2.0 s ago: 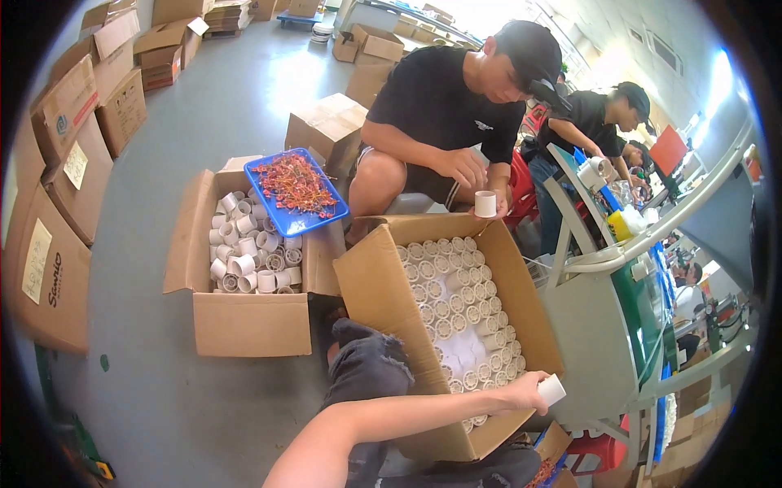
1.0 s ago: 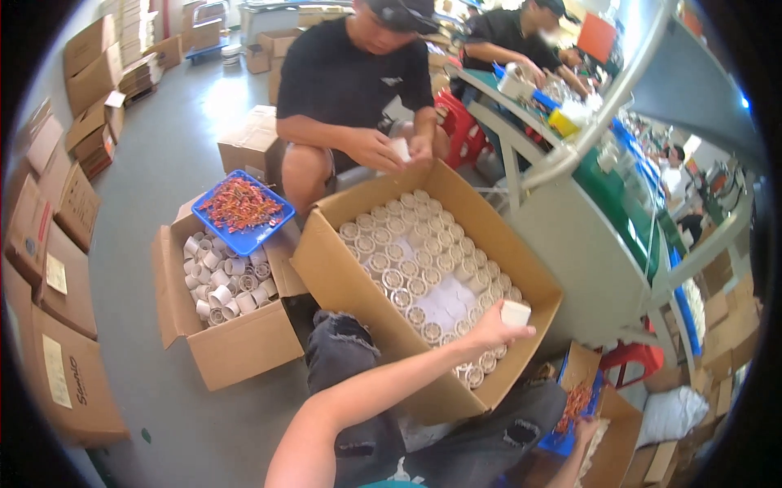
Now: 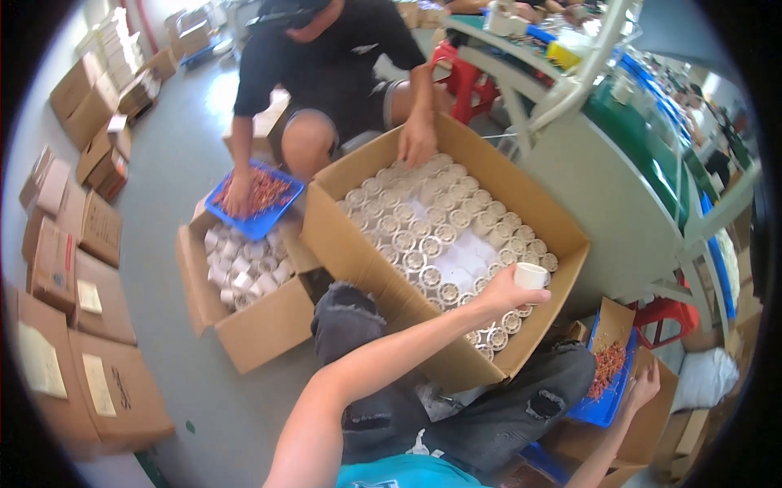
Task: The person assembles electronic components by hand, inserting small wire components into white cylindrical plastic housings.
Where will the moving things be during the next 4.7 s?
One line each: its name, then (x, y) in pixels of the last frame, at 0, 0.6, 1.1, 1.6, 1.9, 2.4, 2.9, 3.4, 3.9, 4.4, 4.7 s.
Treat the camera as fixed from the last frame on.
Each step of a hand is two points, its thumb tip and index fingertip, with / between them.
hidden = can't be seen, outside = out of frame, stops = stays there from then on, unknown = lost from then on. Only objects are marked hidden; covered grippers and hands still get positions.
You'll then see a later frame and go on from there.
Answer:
white cylindrical plastic housing: (529, 277) (493, 261) (485, 276) (487, 262) (491, 267) (492, 276) (499, 285) (495, 286) (496, 284) (587, 120) (602, 91)
small red and yellow wire component: hidden (517, 248) (508, 281) (537, 273) (538, 273) (521, 277) hidden hidden hidden hidden hidden
left hand: (546, 295)/(536, 282) (498, 273)/(515, 259) (493, 303)/(497, 282) (501, 277)/(505, 245) (505, 281)/(509, 248) (498, 287)/(509, 256) (502, 291)/(519, 269) (500, 291)/(514, 269) (501, 289)/(513, 266) (603, 146)/(592, 114) (614, 110)/(604, 76)
right hand: (644, 367)/(652, 357) (525, 254)/(523, 241) (518, 287)/(518, 272) (548, 287)/(560, 272) (542, 285)/(555, 272) (523, 291)/(532, 277) (506, 294)/(508, 282) (503, 292)/(504, 283) (500, 290)/(502, 278) (543, 270)/(549, 253) (535, 276)/(540, 255)

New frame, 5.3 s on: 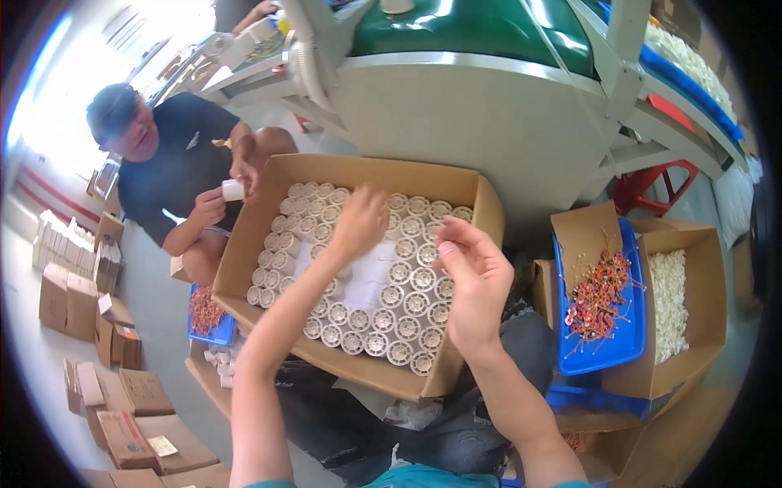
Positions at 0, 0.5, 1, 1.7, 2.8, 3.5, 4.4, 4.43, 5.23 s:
white cylindrical plastic housing: hidden hidden (377, 233) (409, 289) (352, 294) (330, 460) (342, 458) (340, 457) (312, 449)
small red and yellow wire component: hidden hidden hidden hidden (622, 324) (657, 276) (366, 449) (355, 451) (304, 384)
left hand: (384, 213)/(385, 189) (379, 235)/(377, 213) (385, 250)/(369, 214) (419, 318)/(414, 273) (357, 295)/(366, 282) (348, 460)/(326, 454) (353, 462)/(335, 458) (353, 462)/(335, 458) (332, 452)/(318, 445)
right hand: (446, 246)/(445, 222) (424, 253)/(423, 231) (517, 233)/(517, 212) (616, 315)/(625, 307) (619, 324)/(625, 328) (656, 294)/(665, 280) (393, 444)/(388, 441) (371, 447)/(367, 443) (313, 398)/(315, 392)

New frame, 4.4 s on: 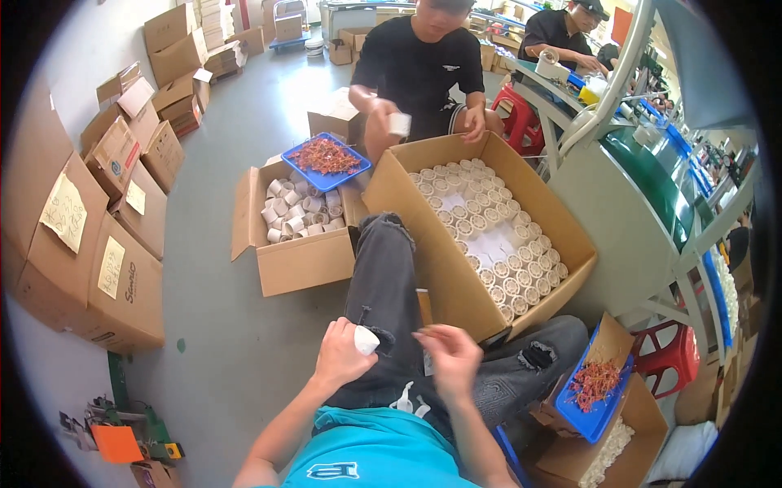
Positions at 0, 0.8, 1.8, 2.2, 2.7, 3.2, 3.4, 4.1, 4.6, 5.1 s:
white cylindrical plastic housing: (364, 340) (348, 314) (422, 179) (499, 173) (474, 163) (483, 166) (496, 168) (523, 229) stops
small red and yellow wire component: (419, 334) (416, 258) (474, 278) (562, 227) (533, 245) (521, 248) (525, 257) (535, 242) (545, 233) (541, 238)
left hand: (369, 354)/(357, 338) (364, 330)/(354, 315) (435, 183)/(430, 163) (499, 164)/(505, 168) (463, 153)/(477, 158) (483, 159)/(486, 163) (495, 162)/(499, 167) (525, 242)/(527, 233) (524, 249)/(523, 220) (526, 250)/(527, 224)
right hand: (440, 338)/(442, 331) (410, 273)/(413, 272) (478, 298)/(481, 289) (550, 238)/(574, 219) (524, 258)/(537, 239) (518, 265)/(531, 246) (520, 266)/(528, 246) (537, 246)/(539, 239) (552, 247)/(561, 235) (545, 247)/(554, 237)

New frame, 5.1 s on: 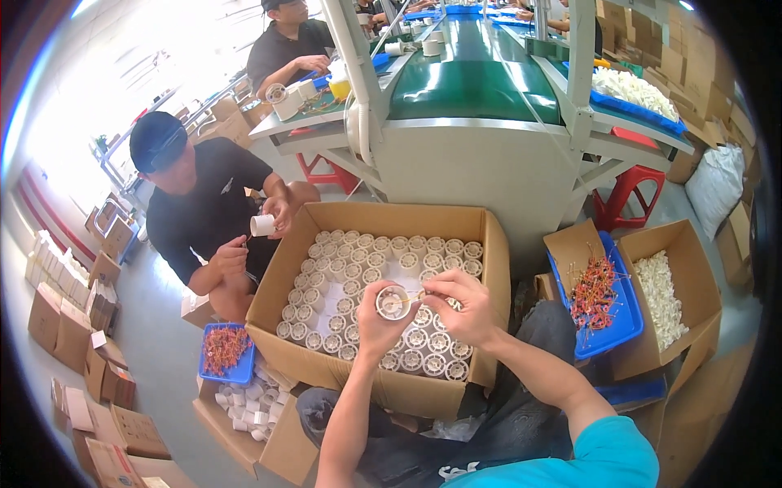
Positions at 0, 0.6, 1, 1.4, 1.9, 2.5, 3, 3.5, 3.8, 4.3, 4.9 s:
white cylindrical plastic housing: (392, 303) (430, 292) (431, 289) (432, 292) (431, 293) (417, 248) (423, 70) (432, 66) stops
small red and yellow wire component: (414, 299) hidden hidden hidden hidden (414, 256) hidden hidden hidden hidden hidden
left hand: (417, 305)/(393, 287) (435, 297)/(429, 274) (442, 295)/(435, 273) (435, 296)/(431, 276) (439, 298)/(433, 279) (432, 268)/(416, 238) (435, 81)/(413, 63) (421, 186)/(420, 169) (402, 282)/(407, 261) (396, 281)/(391, 259) (402, 276)/(419, 268)
right hand: (426, 300)/(425, 286) (429, 300)/(425, 287) (434, 298)/(431, 289) (430, 297)/(426, 291) (431, 299)/(427, 291) (439, 261)/(451, 230) (415, 287)/(418, 258) (451, 252)/(452, 232) (445, 249)/(447, 228) (614, 318)/(617, 312) (615, 303)/(617, 301)

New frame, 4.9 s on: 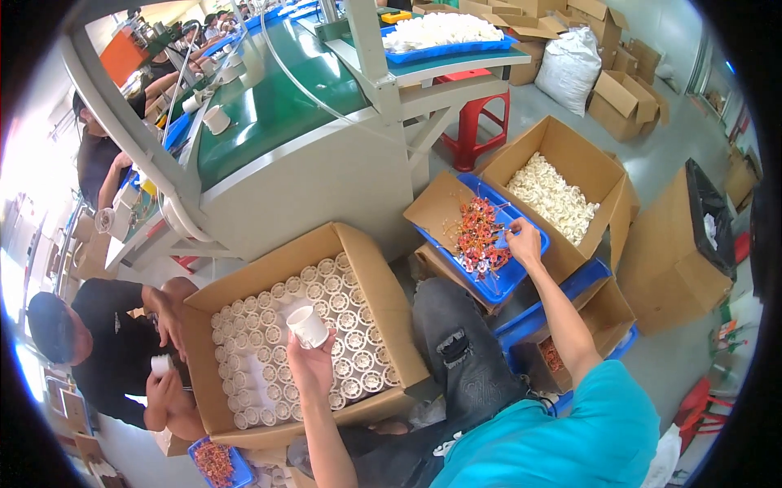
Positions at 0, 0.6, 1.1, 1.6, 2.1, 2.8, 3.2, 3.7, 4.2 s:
white cylindrical plastic housing: (308, 327) (315, 339) (320, 337) (327, 344) (333, 352) (313, 363) (284, 350) (265, 356) (268, 356)
small red and yellow wire component: (506, 229) (506, 226) (511, 204) (390, 276) (352, 307) hidden hidden hidden (245, 299)
left hand: (290, 333)/(301, 314) (320, 337)/(316, 324) (340, 336)/(325, 321) (349, 349)/(334, 328) (357, 361)/(343, 337) (330, 370)/(311, 355) (300, 342)/(268, 335) (276, 348)/(243, 349) (281, 347)/(251, 347)
right hand: (510, 232)/(512, 228) (511, 236)/(508, 227) (520, 212)/(516, 209) (407, 265)/(396, 256) (359, 306)/(348, 296) (276, 358)/(275, 357) (262, 393)/(257, 396) (234, 378)/(241, 386) (240, 299)/(245, 307)

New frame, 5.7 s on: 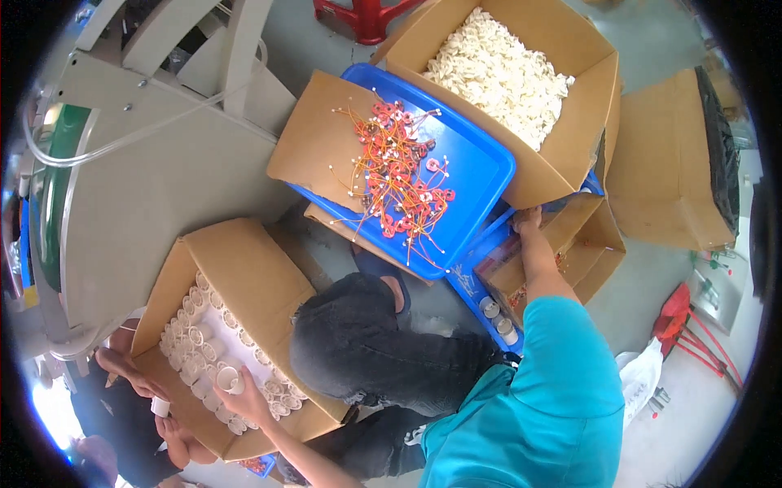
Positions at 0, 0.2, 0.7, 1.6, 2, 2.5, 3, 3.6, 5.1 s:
white cylindrical plastic housing: (230, 381) (229, 380) (234, 369) (225, 377) (223, 432) (233, 422) (228, 432) (234, 422) (245, 417)
small red and yellow wire component: hidden hidden hidden (349, 251) (208, 404) (220, 394) (225, 452) (230, 444) hidden
left hand: (240, 368)/(221, 370) (240, 369)/(221, 371) (243, 362)/(224, 363) (247, 374)/(219, 357) (246, 437)/(229, 413) (251, 417)/(228, 413) (229, 411)/(207, 429) (237, 404)/(212, 421) (250, 400)/(224, 414)
right hand: (509, 223)/(517, 203) (510, 215)/(517, 206) (511, 227)/(512, 223) (387, 266)/(342, 238) (215, 404)/(200, 396) (227, 392)/(213, 390) (236, 443)/(219, 449) (239, 437)/(222, 439) (249, 426)/(241, 422)

